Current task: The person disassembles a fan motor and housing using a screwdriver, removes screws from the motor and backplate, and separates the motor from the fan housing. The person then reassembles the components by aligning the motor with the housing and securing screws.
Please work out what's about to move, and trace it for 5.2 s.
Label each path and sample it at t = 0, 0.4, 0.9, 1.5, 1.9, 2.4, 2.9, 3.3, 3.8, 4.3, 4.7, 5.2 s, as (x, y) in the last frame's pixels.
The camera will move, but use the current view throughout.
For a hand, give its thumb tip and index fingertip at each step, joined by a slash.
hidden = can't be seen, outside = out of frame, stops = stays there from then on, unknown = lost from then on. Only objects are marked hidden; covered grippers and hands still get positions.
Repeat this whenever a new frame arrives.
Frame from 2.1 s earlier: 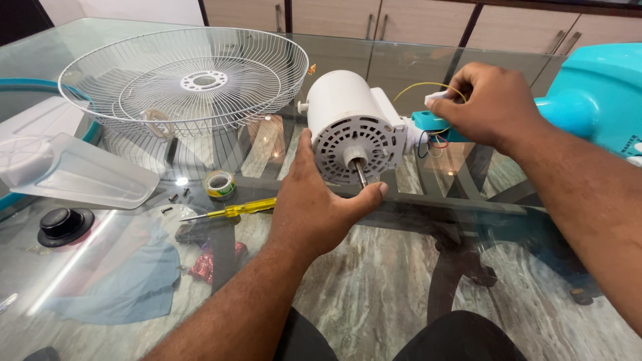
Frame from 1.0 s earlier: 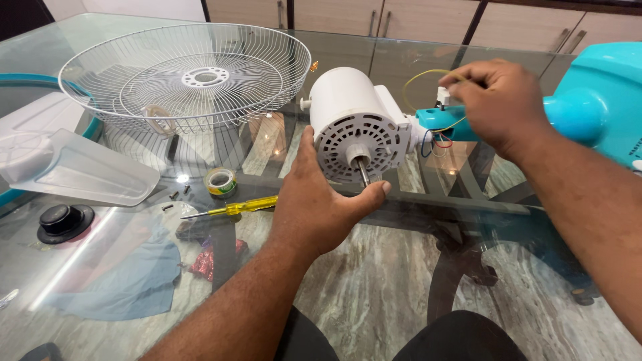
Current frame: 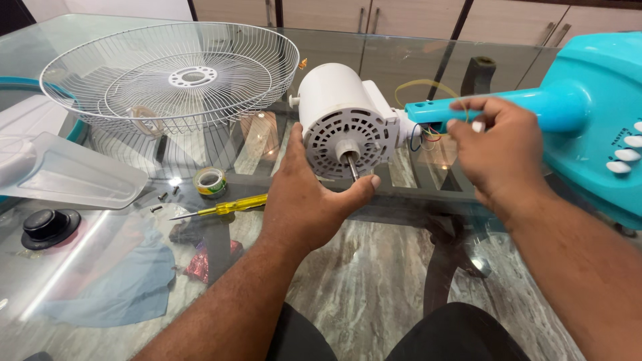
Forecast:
teal table fan body with white motor: (507, 103) (496, 115) (496, 115) (496, 115) (496, 115) (496, 115) (496, 115) (496, 115) (496, 115) (496, 115) (501, 121) (503, 125)
small white plastic knob: (476, 125) (428, 196) (363, 219) (102, 203) (110, 220) (116, 216) (123, 211) stops
yellow screwdriver: (227, 208) (227, 208) (227, 208) (227, 208) (227, 208) (227, 208) (237, 231) (335, 254) (443, 177) (472, 172) (497, 174) (516, 169)
left hand: (371, 186)/(294, 127) (374, 175)/(280, 105) (373, 224)/(374, 208) (135, 197)/(137, 184) (127, 222)/(125, 204) (217, 216)/(220, 173) (257, 225)/(266, 209) (352, 245)/(365, 221) (358, 187)/(337, 177) (365, 146)/(291, 147) (363, 175)/(322, 157) (348, 198)/(303, 177)
right hand: (449, 126)/(454, 108) (426, 154)/(418, 172) (386, 203)/(374, 191) (373, 218)/(356, 207) (374, 221)/(358, 211) (437, 169)/(428, 180) (402, 198)/(396, 198) (361, 257)/(359, 185) (428, 167)/(423, 156) (470, 161)/(460, 158) (525, 140)/(497, 160) (510, 146)/(500, 152)

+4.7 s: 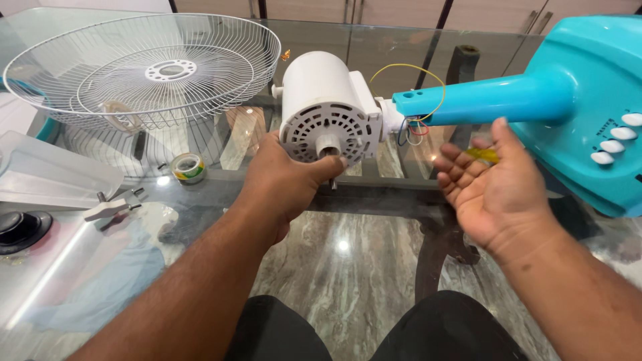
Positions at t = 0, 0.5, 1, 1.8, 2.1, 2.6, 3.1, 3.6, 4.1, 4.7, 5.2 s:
teal table fan body with white motor: (480, 101) (482, 102) (477, 105) (472, 96) (470, 101) (465, 95) (462, 111) (452, 118) (423, 111) (362, 136) (348, 151)
yellow screwdriver: (476, 153) (495, 148) (571, 111) hidden hidden outside outside outside hidden hidden (447, 193)
left hand: (345, 159)/(305, 143) (330, 182)/(286, 164) (324, 176)/(235, 121) (302, 202)/(233, 122) (326, 190)/(258, 123) (276, 120)/(248, 113) (396, 185)/(353, 149) (526, 315)/(477, 188) (386, 298)/(395, 235) (209, 204)/(204, 174) (178, 158)/(166, 152)
right hand: (504, 120)/(479, 142) (491, 127)/(482, 134) (541, 106)/(533, 119) outside/(641, 88) outside (584, 188)/outside outside/(623, 87) (621, 105)/(575, 124) (587, 126)/(514, 128) (475, 235)/(425, 182) (403, 214)/(390, 203)

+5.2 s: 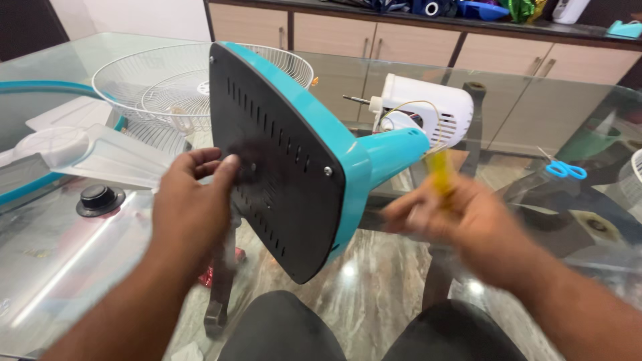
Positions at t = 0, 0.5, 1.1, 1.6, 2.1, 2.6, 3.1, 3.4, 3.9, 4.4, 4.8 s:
teal table fan body with white motor: (371, 160) (378, 160) (374, 159) (371, 160) (370, 140) (361, 143) (356, 136) (368, 131) (352, 130) stops
yellow screwdriver: (441, 180) (497, 130) (505, 127) (510, 122) (597, 154) (616, 167) (561, 126) (595, 142) (569, 137) (486, 105) (469, 109)
left hand: (233, 161)/(221, 157) (334, 289)/(233, 170) (313, 274)/(243, 161) (304, 261)/(237, 150) (276, 189)/(268, 160) (261, 168)/(246, 153) (318, 169)/(287, 158) (276, 131)/(250, 119) (291, 137)/(254, 136) (382, 170)/(390, 164) (394, 169)/(401, 168)
right hand: (414, 220)/(404, 214) (475, 120)/(474, 121) (485, 107)/(475, 115) (473, 117)/(483, 118) (524, 150)/(564, 156) (577, 153)/(596, 168) (545, 131)/(541, 140) (600, 116)/(575, 139) (558, 120)/(543, 140) (469, 104)/(525, 72) (448, 102)/(503, 74)

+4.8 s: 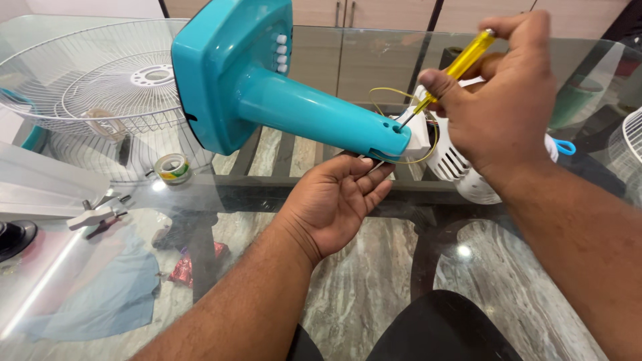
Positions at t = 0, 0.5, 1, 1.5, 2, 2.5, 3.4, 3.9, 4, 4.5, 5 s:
yellow screwdriver: (447, 78) (435, 72) (443, 71) (444, 76) (439, 76) (439, 74) (445, 74) (454, 80) (453, 78) (447, 80) (448, 83)
right hand: (422, 71)/(486, 31) (413, 71)/(458, 20) (424, 67)/(461, 22) (436, 57)/(464, 19) (451, 62)/(468, 26) (461, 58)/(472, 29) (446, 65)/(472, 24) (469, 69)/(493, 32) (462, 68)/(488, 31) (450, 58)/(484, 36) (453, 66)/(485, 36)

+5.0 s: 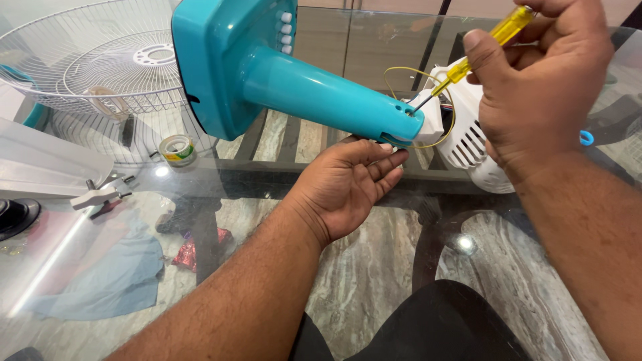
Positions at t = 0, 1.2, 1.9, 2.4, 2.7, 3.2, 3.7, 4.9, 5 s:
yellow screwdriver: (469, 62) (545, 52) (412, 176) (417, 172) (423, 173) (482, 80) (473, 64) stops
left hand: (384, 143)/(389, 141) (384, 138)/(394, 135) (381, 94)/(393, 123) (387, 104)/(397, 119) (388, 107)/(397, 122) stops
right hand: (477, 44)/(514, 11) (501, 74)/(500, 53) (387, 177)/(423, 118) (396, 175)/(428, 116) (404, 174)/(435, 120) (501, 59)/(524, 33) (488, 38)/(536, 13) (478, 42)/(534, 27) (478, 37)/(531, 21)

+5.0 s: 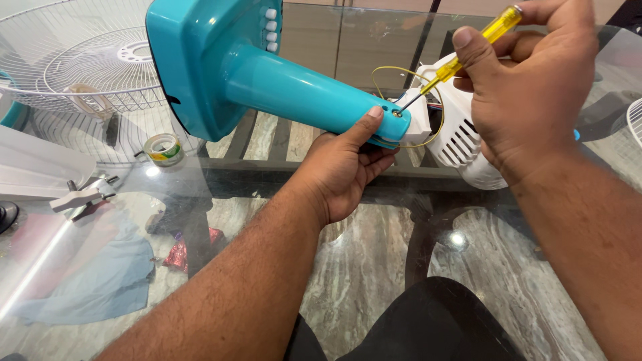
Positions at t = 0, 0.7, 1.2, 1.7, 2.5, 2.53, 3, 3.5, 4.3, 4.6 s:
right hand: (464, 35)/(516, 19) (471, 54)/(492, 10) (456, 47)/(482, 5) (456, 60)/(482, 11) (466, 40)/(506, 5) (467, 38)/(503, 5) (474, 23)/(496, 6) (487, 46)/(497, 15) (482, 26)/(491, 7) (478, 42)/(495, 9)

